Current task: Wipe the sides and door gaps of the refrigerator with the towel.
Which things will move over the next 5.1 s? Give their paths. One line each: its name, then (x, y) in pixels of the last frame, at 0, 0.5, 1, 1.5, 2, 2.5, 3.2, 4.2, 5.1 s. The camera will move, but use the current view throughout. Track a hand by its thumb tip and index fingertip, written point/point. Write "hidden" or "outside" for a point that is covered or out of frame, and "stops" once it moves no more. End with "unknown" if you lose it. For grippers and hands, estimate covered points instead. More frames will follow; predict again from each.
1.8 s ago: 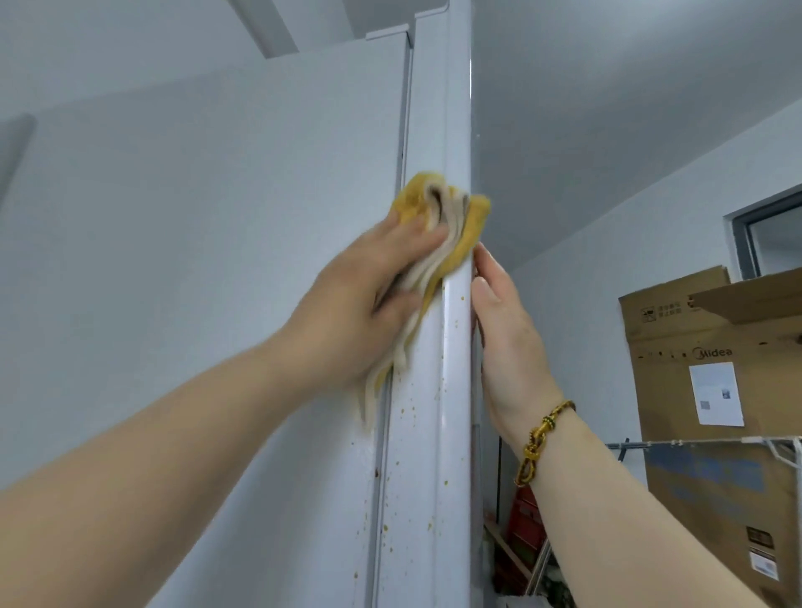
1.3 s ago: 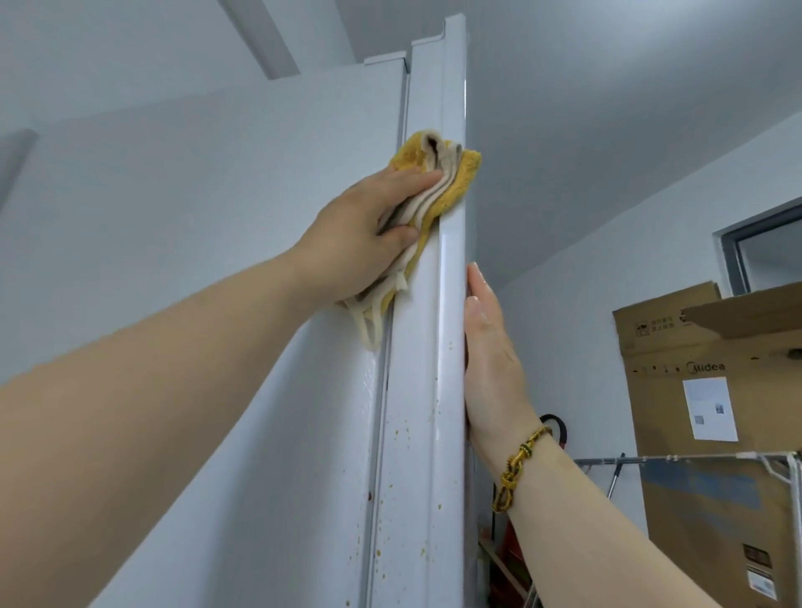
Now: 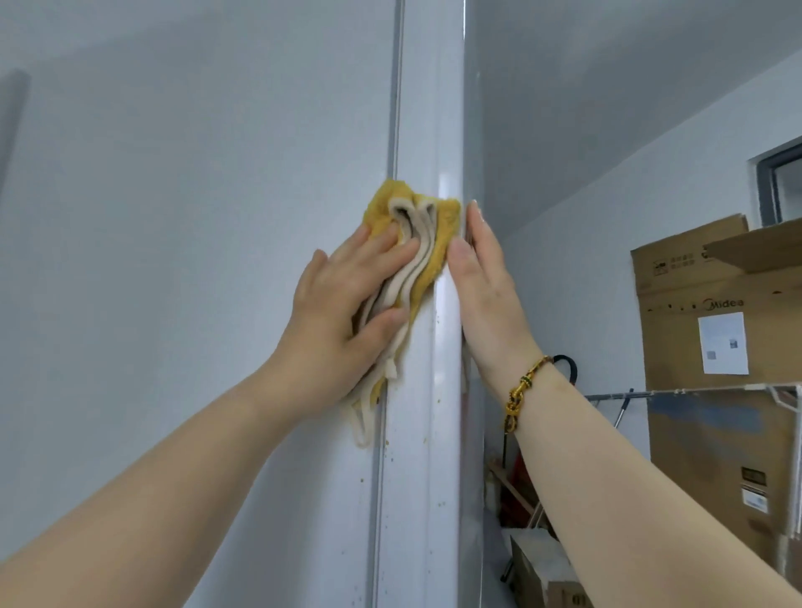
yellow and white towel: (401, 266) (402, 297) (410, 292) (412, 372) (413, 471) (408, 550) (406, 552) outside (400, 367)
left hand: (410, 308)/(425, 227) (403, 338)/(421, 254) (410, 329)/(407, 242) (404, 416)/(433, 337) (397, 525)/(435, 453) (395, 591)/(421, 534) (383, 603)/(432, 540) outside (399, 363)/(399, 325)
right hand: (448, 236)/(462, 199) (457, 405)/(468, 370) (460, 422)/(465, 378) (459, 421)/(460, 372) unknown

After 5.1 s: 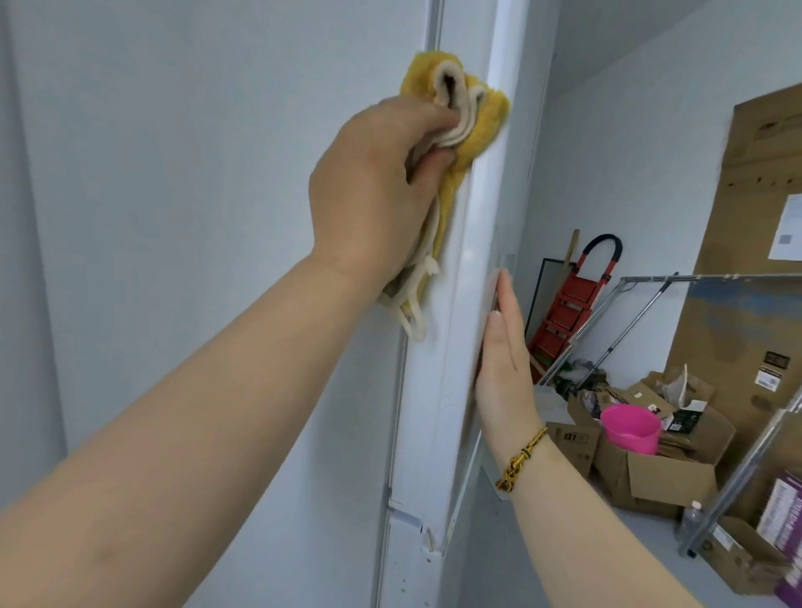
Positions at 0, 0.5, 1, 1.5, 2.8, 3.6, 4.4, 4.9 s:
yellow and white towel: (441, 153) (436, 215) (414, 378) (377, 432) (405, 562) outside outside outside
left hand: (441, 143)/(444, 106) (431, 212)/(435, 181) (405, 384)/(409, 362) (367, 440)/(376, 419) (405, 551)/(419, 566) outside outside outside
right hand: (485, 306)/(506, 267) (484, 310)/(494, 266) (482, 327)/(496, 282) (457, 468)/(463, 412) (439, 586)/(455, 555) (483, 553)/(441, 499) (474, 553)/(445, 492) (445, 547)/(454, 496)

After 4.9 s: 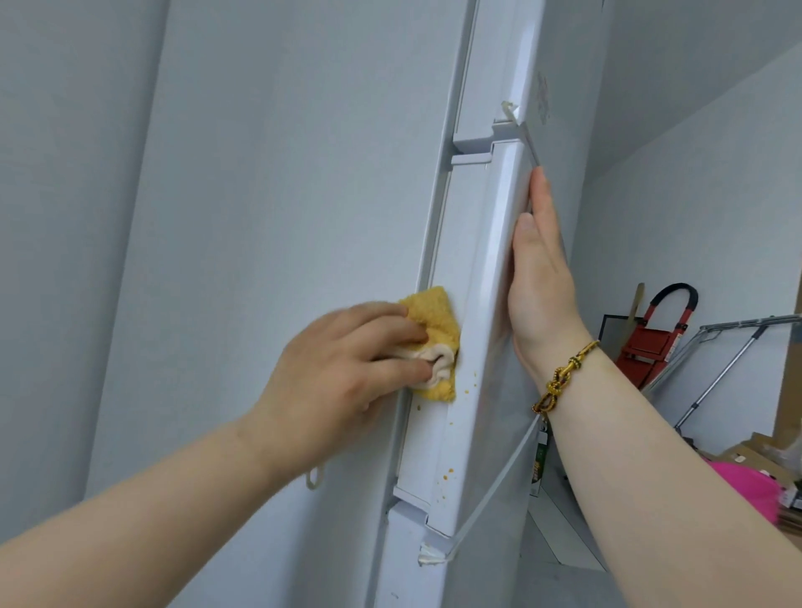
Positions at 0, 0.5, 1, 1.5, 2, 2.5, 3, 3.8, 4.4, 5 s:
yellow and white towel: (424, 349) (405, 411) (439, 421) (469, 376) (441, 430) (406, 548) (396, 553) outside outside outside
left hand: (415, 356)/(434, 362) (400, 416)/(429, 416) (431, 416)/(457, 396) (454, 385)/(498, 389) (412, 446)/(466, 441) (390, 531)/(433, 528) (370, 538)/(405, 514) outside outside/(363, 581) outside
right hand: (520, 217)/(531, 172) (521, 216)/(533, 175) (520, 217)/(534, 177) (518, 215)/(532, 175) (498, 296)/(513, 253) (496, 325)/(508, 273) (479, 463)/(502, 408) (477, 460)/(498, 405) (474, 528)/(508, 471) (445, 564)/(475, 506)

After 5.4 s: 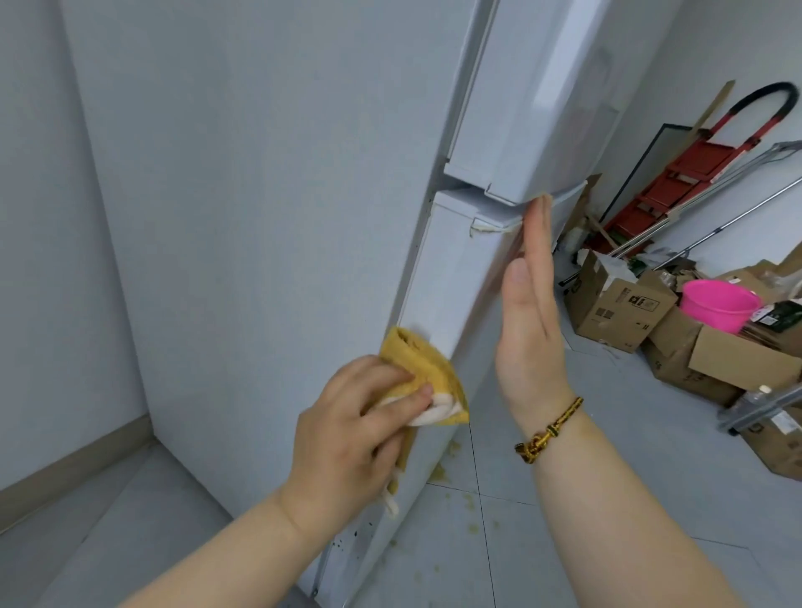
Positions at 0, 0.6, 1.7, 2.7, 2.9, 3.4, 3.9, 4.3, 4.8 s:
yellow and white towel: (416, 391) (390, 422) (428, 308) (372, 404) (374, 446) (371, 459) (392, 483) (380, 492) (360, 491)
left hand: (397, 389)/(428, 375) (376, 424)/(401, 406) (410, 319)/(442, 291) (357, 412)/(375, 383) (363, 449)/(374, 427) (361, 455)/(375, 433) (379, 483)/(402, 474) (368, 498)/(387, 485) (349, 490)/(360, 465)
right hand: (506, 258)/(535, 202) (499, 286)/(526, 232) (485, 319)/(502, 268) (447, 364)/(477, 318) (442, 365)/(478, 320) (447, 370)/(476, 324) (448, 367)/(477, 326) (444, 377)/(481, 329) (397, 425)/(448, 379)

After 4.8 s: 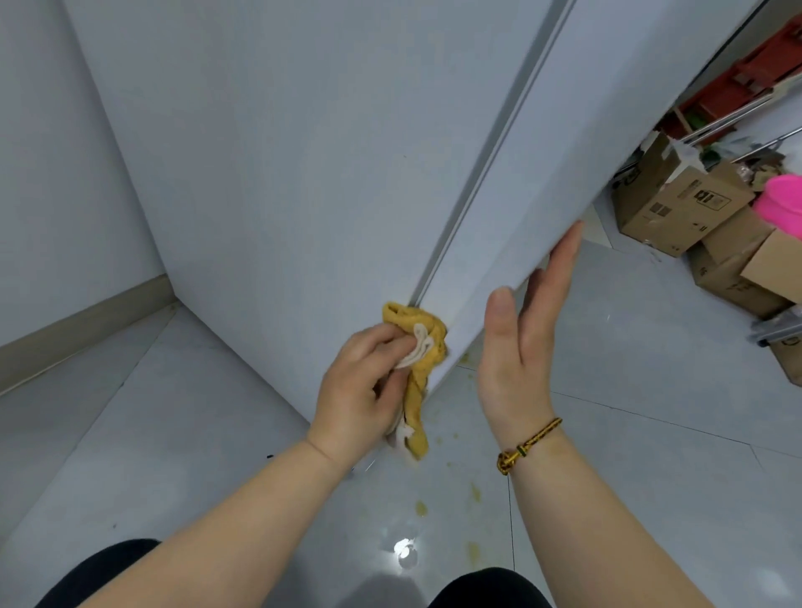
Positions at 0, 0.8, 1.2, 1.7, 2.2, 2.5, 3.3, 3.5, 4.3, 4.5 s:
yellow and white towel: (416, 361) (390, 409) (397, 422) (388, 419) (370, 450) (359, 465) (365, 472) (375, 458) (368, 475) (355, 482)
left hand: (403, 359)/(417, 332) (384, 407)/(395, 380) (387, 433)/(402, 416) (382, 398)/(392, 382) (377, 414)/(380, 403) (353, 419)/(353, 411) (366, 430)/(369, 420) (373, 416)/(375, 406) (357, 439)/(356, 428) (350, 445)/(355, 439)
right hand: (501, 273)/(573, 219) (519, 276)/(578, 223) (514, 276)/(575, 231) (504, 271)/(562, 236) (504, 270)/(569, 237) (496, 278)/(565, 241) (485, 273)/(555, 250) (488, 271)/(556, 255) (408, 364)/(488, 337) (409, 366)/(492, 348)

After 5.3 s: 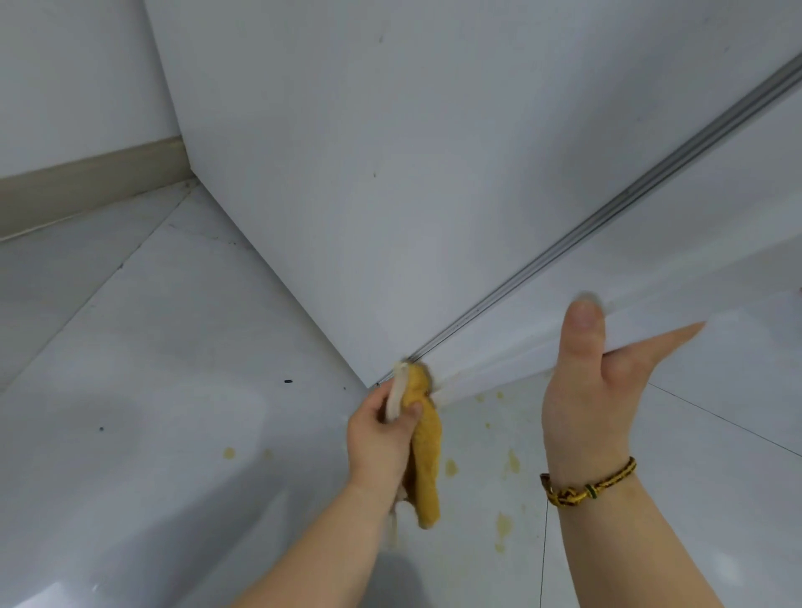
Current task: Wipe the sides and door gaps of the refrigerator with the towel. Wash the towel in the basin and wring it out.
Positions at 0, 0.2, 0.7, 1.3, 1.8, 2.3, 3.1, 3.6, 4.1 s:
yellow and white towel: (419, 441) (367, 460) (391, 437) (430, 434) (561, 392) outside hidden hidden hidden
left hand: (413, 405)/(404, 380) (365, 433)/(359, 421) (385, 412)/(392, 388) (428, 389)/(435, 360) (565, 326)/(589, 285) outside unknown
right hand: (578, 301)/(684, 289) (571, 300)/(679, 286) (570, 301)/(692, 290) (574, 301)/(666, 283) (747, 304)/(717, 240) outside/(770, 260) unknown

